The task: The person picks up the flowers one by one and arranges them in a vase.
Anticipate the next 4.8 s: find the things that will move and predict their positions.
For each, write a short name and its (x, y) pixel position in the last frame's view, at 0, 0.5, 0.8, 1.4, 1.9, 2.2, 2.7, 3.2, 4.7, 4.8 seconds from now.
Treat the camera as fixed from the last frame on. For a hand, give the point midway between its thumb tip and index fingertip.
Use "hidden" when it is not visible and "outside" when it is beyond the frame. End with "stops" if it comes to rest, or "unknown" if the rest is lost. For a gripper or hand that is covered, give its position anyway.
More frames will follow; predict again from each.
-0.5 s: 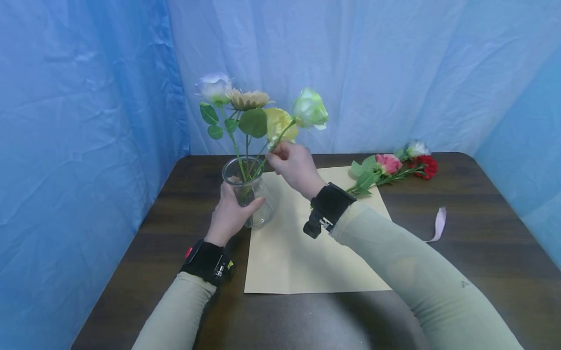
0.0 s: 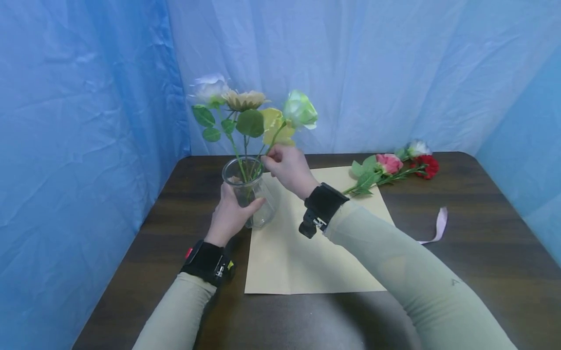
pale green rose: (299, 110) (296, 104) (293, 102) (285, 98) (295, 103) stops
right hand: (262, 161) (262, 158) (260, 157) (258, 155) (269, 159) (290, 160) (324, 161) (340, 166) (374, 184) (374, 185)

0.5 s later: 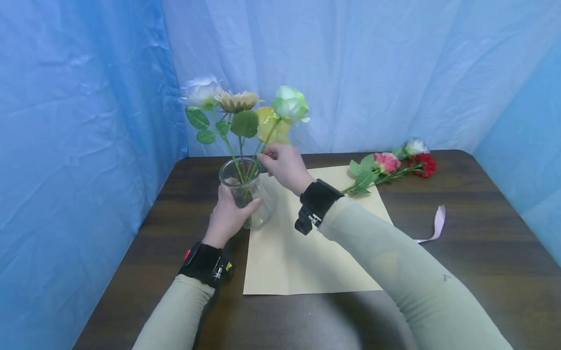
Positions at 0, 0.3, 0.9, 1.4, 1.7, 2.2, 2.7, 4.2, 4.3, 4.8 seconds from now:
pale green rose: (290, 105) (287, 103) (279, 98) (289, 103) stops
right hand: (257, 159) (256, 158) (254, 156) (265, 160) (286, 161) (321, 161) (337, 166) (372, 183) stops

